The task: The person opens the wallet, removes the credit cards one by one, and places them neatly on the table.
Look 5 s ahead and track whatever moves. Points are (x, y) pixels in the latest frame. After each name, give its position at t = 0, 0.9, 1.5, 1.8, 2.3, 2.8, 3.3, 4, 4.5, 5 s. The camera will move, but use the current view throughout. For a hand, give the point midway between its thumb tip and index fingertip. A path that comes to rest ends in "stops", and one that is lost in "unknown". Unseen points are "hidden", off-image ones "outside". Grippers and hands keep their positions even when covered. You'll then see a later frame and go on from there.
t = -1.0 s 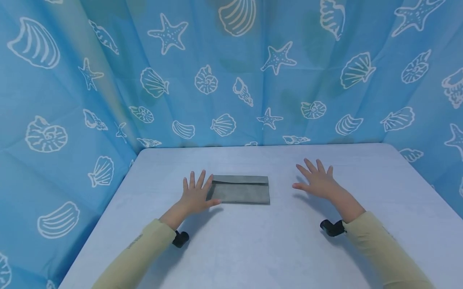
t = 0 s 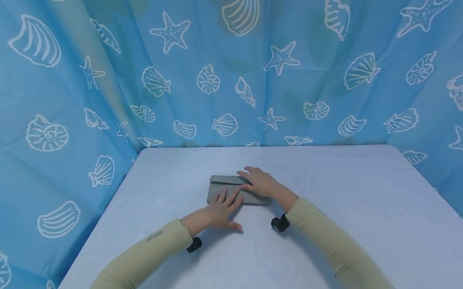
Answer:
left hand: (246, 209) (245, 211) (234, 190) (225, 184) (220, 177) (214, 179) (210, 205) (214, 227) (214, 227) (216, 207)
right hand: (242, 178) (244, 167) (266, 171) stops

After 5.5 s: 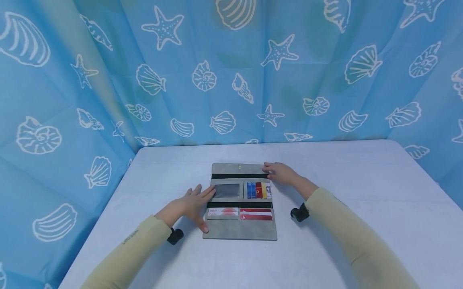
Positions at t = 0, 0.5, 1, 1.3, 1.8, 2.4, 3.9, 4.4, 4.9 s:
silver card: (268, 190) (268, 190) (268, 191) (268, 191) (272, 190) (290, 185) (298, 159) (293, 162) (294, 162)
right hand: (266, 171) (269, 182) (269, 185) (271, 185) (274, 184) (300, 177) (310, 153) (306, 157) (306, 158)

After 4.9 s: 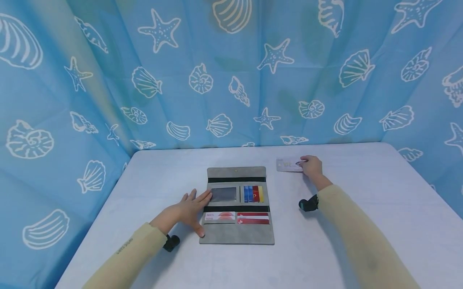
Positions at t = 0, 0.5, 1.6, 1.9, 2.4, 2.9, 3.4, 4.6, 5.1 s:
right hand: (303, 160) (303, 161) (303, 164) (303, 165) (291, 172) (273, 183) (264, 189) (263, 188) (267, 186)

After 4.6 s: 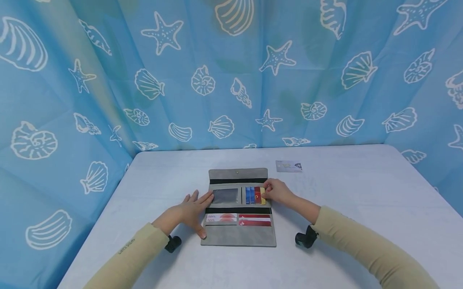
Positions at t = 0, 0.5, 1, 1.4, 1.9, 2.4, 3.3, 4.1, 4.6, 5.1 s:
gold card: (263, 196) (265, 195) (271, 195) (275, 196) (289, 190) (303, 177) (317, 158) (318, 164) stops
right hand: (265, 189) (269, 188) (276, 189) (283, 188) (299, 183) (313, 169) (329, 151) (332, 160) (328, 164) (326, 167)

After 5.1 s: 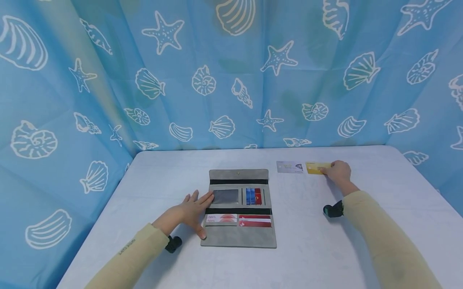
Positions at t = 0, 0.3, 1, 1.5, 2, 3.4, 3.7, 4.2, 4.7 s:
right hand: (327, 168) (326, 167) (325, 166) (324, 165) (296, 169) (259, 192) (260, 192) (262, 191) (271, 189)

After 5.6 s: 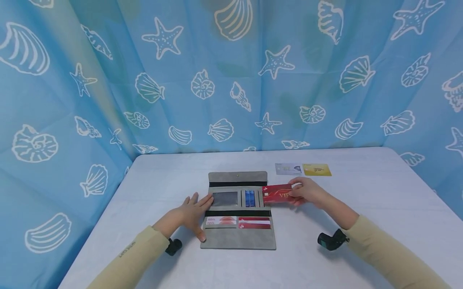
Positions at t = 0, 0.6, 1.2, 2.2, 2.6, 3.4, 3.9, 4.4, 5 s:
red VIP card: (279, 193) (299, 184) (319, 168) (347, 157) (350, 159) (348, 165) (346, 169) stops
right hand: (289, 186) (309, 176) (330, 161) (360, 152) (363, 157) unknown

